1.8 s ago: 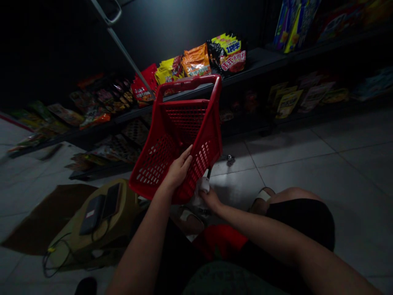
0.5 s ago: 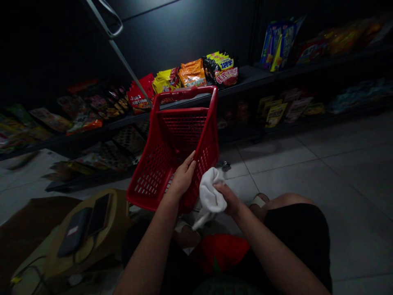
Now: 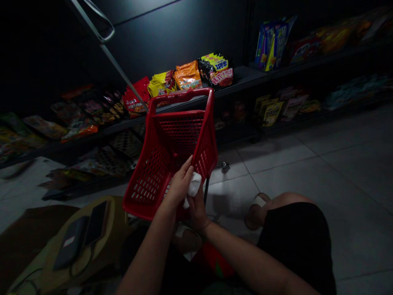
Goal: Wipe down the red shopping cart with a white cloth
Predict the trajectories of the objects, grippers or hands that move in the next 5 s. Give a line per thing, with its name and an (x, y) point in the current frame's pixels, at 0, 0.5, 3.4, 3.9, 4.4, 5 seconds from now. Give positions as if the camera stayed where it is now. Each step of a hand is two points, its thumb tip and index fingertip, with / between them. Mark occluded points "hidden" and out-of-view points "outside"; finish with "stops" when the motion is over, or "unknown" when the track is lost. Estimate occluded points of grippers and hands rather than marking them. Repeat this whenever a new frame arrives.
red shopping cart: (174, 161) (174, 160) hidden (176, 169) (183, 170) (184, 166)
white cloth: (193, 186) hidden hidden hidden (222, 158) (222, 146)

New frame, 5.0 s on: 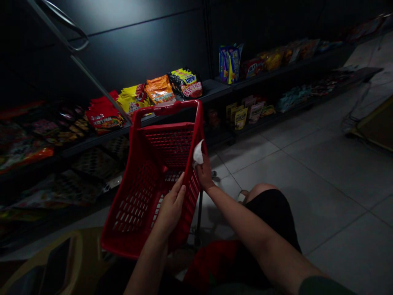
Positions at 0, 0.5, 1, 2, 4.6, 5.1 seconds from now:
red shopping cart: (161, 179) (164, 178) (163, 178) (161, 184) (168, 180) (176, 172)
white cloth: (198, 153) (196, 181) (194, 212) (205, 150) (218, 141) (230, 156)
left hand: (184, 186)/(184, 174) (185, 187)/(185, 175) (184, 187)/(184, 174) (191, 195)/(187, 178) (191, 205)/(192, 184) (181, 202)/(186, 183)

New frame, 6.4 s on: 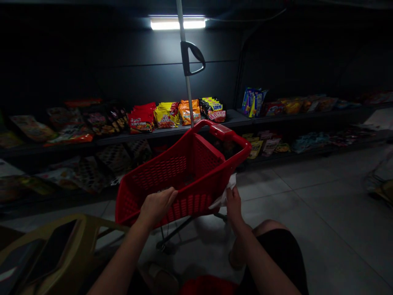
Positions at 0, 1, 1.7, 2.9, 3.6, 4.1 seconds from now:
red shopping cart: (185, 176) (183, 179) (184, 180) (183, 178) (183, 180) (180, 183)
white cloth: (226, 192) (232, 163) (239, 162) (211, 188) (232, 144) (222, 157)
left hand: (175, 193)/(172, 197) (169, 196)/(164, 202) (172, 197)/(167, 201) (185, 191)/(188, 191) (177, 189)/(181, 197) (167, 193)/(172, 202)
right hand: (229, 186)/(227, 183) (220, 172)/(213, 166) (221, 174)/(217, 168) (208, 199)/(200, 191) (235, 144)/(230, 142) (224, 154)/(220, 155)

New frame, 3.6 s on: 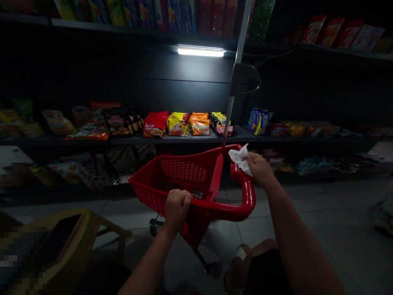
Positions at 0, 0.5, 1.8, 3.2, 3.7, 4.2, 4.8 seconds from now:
red shopping cart: (193, 187) (192, 189) (190, 193) (195, 196) (194, 196) (195, 197) (196, 202)
white cloth: (241, 159) (232, 169) (203, 202) (209, 218) (222, 222) (216, 228) (209, 233)
left hand: (188, 194)/(189, 203) (179, 197)/(181, 207) (174, 199)/(177, 209) (169, 204)/(173, 215) (167, 205)/(170, 216) (167, 205)/(171, 216) (162, 208)/(165, 221)
right hand: (244, 159)/(240, 157) (235, 167)/(230, 168) (207, 201)/(203, 200) (218, 227)/(214, 229) (234, 241)/(228, 238) unknown

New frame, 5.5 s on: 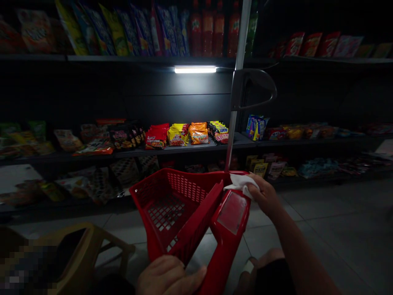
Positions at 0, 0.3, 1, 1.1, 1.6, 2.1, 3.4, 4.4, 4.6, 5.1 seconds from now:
red shopping cart: (192, 213) (190, 218) (192, 216) (193, 213) (194, 195) (195, 194) (201, 192) (201, 194) (196, 194) (189, 194)
white cloth: (242, 184) (248, 192) (259, 202) (256, 201) (228, 198) (239, 196) (247, 187) (231, 226) (228, 228) (219, 193)
right hand: (248, 184)/(241, 181) (250, 189)/(244, 192) (266, 198)/(258, 199) (261, 198)/(255, 199) (215, 212)/(214, 199) (237, 211)/(235, 196) (237, 204)/(238, 200) (228, 217)/(230, 215) (230, 210)/(230, 203) (225, 187)/(220, 182)

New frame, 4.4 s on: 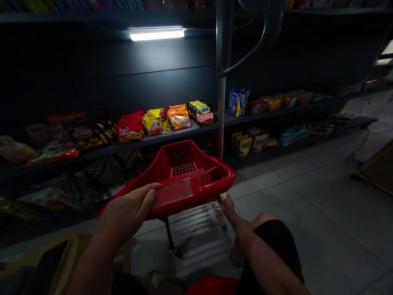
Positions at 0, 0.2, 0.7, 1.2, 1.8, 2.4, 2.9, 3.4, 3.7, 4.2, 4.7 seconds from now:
red shopping cart: (181, 180) (177, 181) (169, 183) (163, 187) (169, 183) (156, 188) (155, 184) (171, 181) (173, 179) (171, 174) (168, 174)
white cloth: (220, 202) (216, 205) (200, 175) (173, 125) (175, 119) (185, 183) (171, 198) (187, 184) (186, 195) (166, 189) (190, 178)
left hand: (153, 191)/(159, 185) (140, 196)/(147, 189) (121, 197)/(133, 191) (108, 195)/(123, 190) (114, 190)/(131, 185) (143, 202)/(154, 200) (119, 220)/(127, 230) (110, 205)/(121, 220) (108, 192)/(120, 208) (131, 192)/(132, 197) (162, 188)/(167, 179)
right hand: (216, 195)/(218, 192) (216, 189)/(216, 182) (204, 168)/(200, 164) (191, 86)/(179, 87) (180, 91)/(180, 77) (194, 182)/(191, 176) (178, 193)/(172, 194) (189, 187)/(187, 185) (186, 205)/(179, 194) (168, 201)/(155, 194) (188, 182)/(183, 179)

